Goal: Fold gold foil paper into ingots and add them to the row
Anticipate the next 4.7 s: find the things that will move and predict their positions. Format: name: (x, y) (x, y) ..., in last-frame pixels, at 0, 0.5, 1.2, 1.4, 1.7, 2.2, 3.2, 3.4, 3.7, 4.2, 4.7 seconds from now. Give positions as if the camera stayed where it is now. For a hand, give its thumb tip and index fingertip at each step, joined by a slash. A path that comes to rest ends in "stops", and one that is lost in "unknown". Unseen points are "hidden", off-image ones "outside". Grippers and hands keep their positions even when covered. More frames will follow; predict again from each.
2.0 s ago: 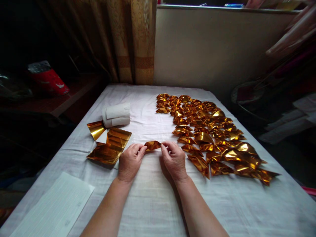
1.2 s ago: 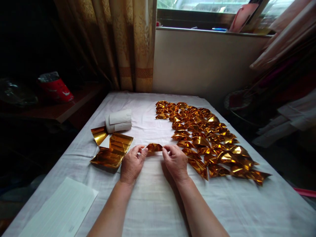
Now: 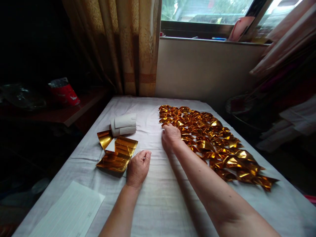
gold foil sheet: (126, 145) (126, 145) (126, 145) (126, 145) (126, 145) (126, 145) (126, 145) (126, 145) (128, 144) (135, 142) (152, 138)
left hand: (148, 153)/(151, 155) (148, 153)/(150, 155) (148, 153)/(150, 156) (149, 153)/(150, 156) (148, 153)/(151, 156) (148, 152)/(150, 157) (143, 152)/(144, 164) (143, 152)/(144, 164) (143, 152)/(144, 164) (143, 152)/(144, 164) (133, 149)/(137, 149)
right hand: (165, 129)/(164, 129) (164, 129)/(163, 129) (169, 123)/(169, 124) (173, 122)/(173, 123) (172, 121)/(172, 121) (168, 121)/(168, 121) (136, 141)/(135, 142) (137, 140)/(136, 142) (141, 139)/(139, 142) (149, 141)/(148, 142) (172, 137)/(167, 135)

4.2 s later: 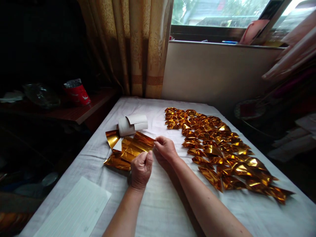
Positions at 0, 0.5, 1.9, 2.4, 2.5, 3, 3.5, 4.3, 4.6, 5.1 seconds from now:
gold foil sheet: (142, 142) (160, 139) (167, 162) (165, 163) (165, 162) (164, 158) (164, 159) (165, 161) stops
left hand: (150, 152)/(150, 164) (141, 149)/(144, 149) (161, 160)/(160, 147) (160, 158)/(158, 146) (160, 158)/(157, 146) (156, 153)/(151, 144) (156, 152)/(152, 146) (156, 153)/(155, 153) (156, 153)/(155, 155) (156, 153)/(155, 156)
right hand: (155, 142)/(154, 143) (180, 139)/(175, 137) (175, 159)/(177, 157) (172, 161)/(172, 161) (170, 161)/(169, 160) (171, 153)/(170, 148) (171, 151)/(172, 153) (171, 151)/(173, 153) (171, 151)/(171, 149) (171, 153)/(171, 153)

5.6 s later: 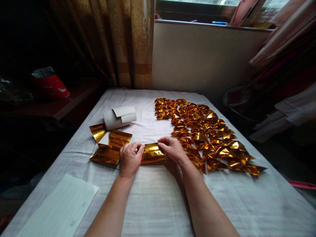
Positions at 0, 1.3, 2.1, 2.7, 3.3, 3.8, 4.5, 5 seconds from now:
left hand: (143, 146)/(142, 149) (158, 157)/(158, 150) (151, 155)/(155, 152) (153, 160)/(156, 153) (153, 160)/(156, 152) (148, 160)/(149, 147) (149, 163)/(151, 147) (151, 158)/(151, 148)
right hand: (158, 145)/(157, 144) (160, 146)/(157, 146) (156, 152)/(156, 145) (164, 157)/(160, 149) (154, 170)/(152, 154) (163, 162)/(161, 153) (158, 153)/(162, 148) (159, 155)/(165, 149)

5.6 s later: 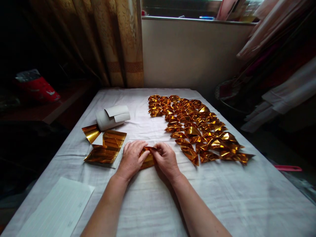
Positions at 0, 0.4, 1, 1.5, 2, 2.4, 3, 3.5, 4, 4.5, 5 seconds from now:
gold foil sheet: (148, 157) (148, 157) (149, 157) (148, 156) (152, 154) (153, 154) (153, 153) (152, 154) (151, 154) stops
left hand: (147, 151)/(148, 146) (146, 150)/(146, 153) (146, 151)/(146, 154) (141, 150)/(141, 148) (148, 154)/(152, 154) (147, 154)/(150, 154) (151, 161)/(151, 155) (153, 161)/(150, 154) (147, 164)/(150, 154) (136, 166)/(143, 156) (163, 179)/(160, 162)
right hand: (154, 150)/(153, 150) (153, 148)/(153, 144) (156, 146)/(154, 148) (159, 145)/(158, 147) (158, 145)/(158, 148) (156, 150)/(159, 144) (154, 158)/(159, 145) (163, 157)/(163, 149) (163, 158)/(163, 150) stops

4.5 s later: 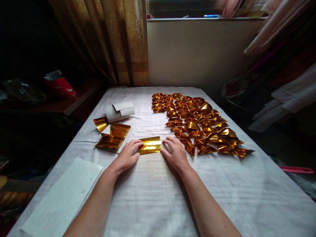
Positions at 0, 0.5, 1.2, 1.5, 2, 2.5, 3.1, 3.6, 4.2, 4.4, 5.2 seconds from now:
left hand: (137, 153)/(144, 145) (161, 165)/(159, 151) (144, 142)/(139, 139) (145, 144)/(142, 143) (143, 146)/(142, 144) (147, 146)/(145, 141) (144, 144)/(143, 143) (143, 144)/(143, 143) (145, 145)/(147, 145) stops
right hand: (163, 148)/(162, 142) (162, 148)/(162, 143) (162, 148)/(161, 142) (162, 148)/(162, 142) (161, 148)/(161, 141) (160, 145)/(158, 146) (161, 143)/(160, 147) (160, 141)/(160, 146) (159, 143)/(159, 142) (153, 149)/(155, 150) (147, 162)/(139, 158)

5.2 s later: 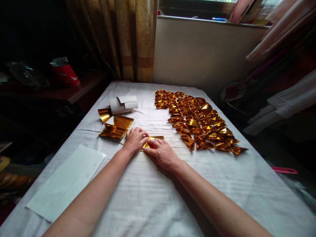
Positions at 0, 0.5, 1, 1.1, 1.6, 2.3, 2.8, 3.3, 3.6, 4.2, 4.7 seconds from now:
left hand: (146, 138)/(148, 137) (146, 138)/(148, 137) (146, 138)/(147, 137) (146, 138)/(147, 137) (146, 138)/(147, 137) (147, 138)/(147, 138) (155, 148)/(153, 139) (139, 147)/(141, 139) (149, 154)/(150, 148) (151, 154)/(150, 148) (152, 151)/(152, 146)
right hand: (149, 154)/(141, 149) (149, 155)/(142, 151) (147, 158)/(141, 153) (148, 157)/(141, 151) (149, 156)/(143, 152) (167, 157)/(163, 153) (167, 158)/(163, 153) (167, 158)/(163, 154) (167, 156)/(163, 151) (161, 151)/(159, 148) (164, 142)/(165, 133)

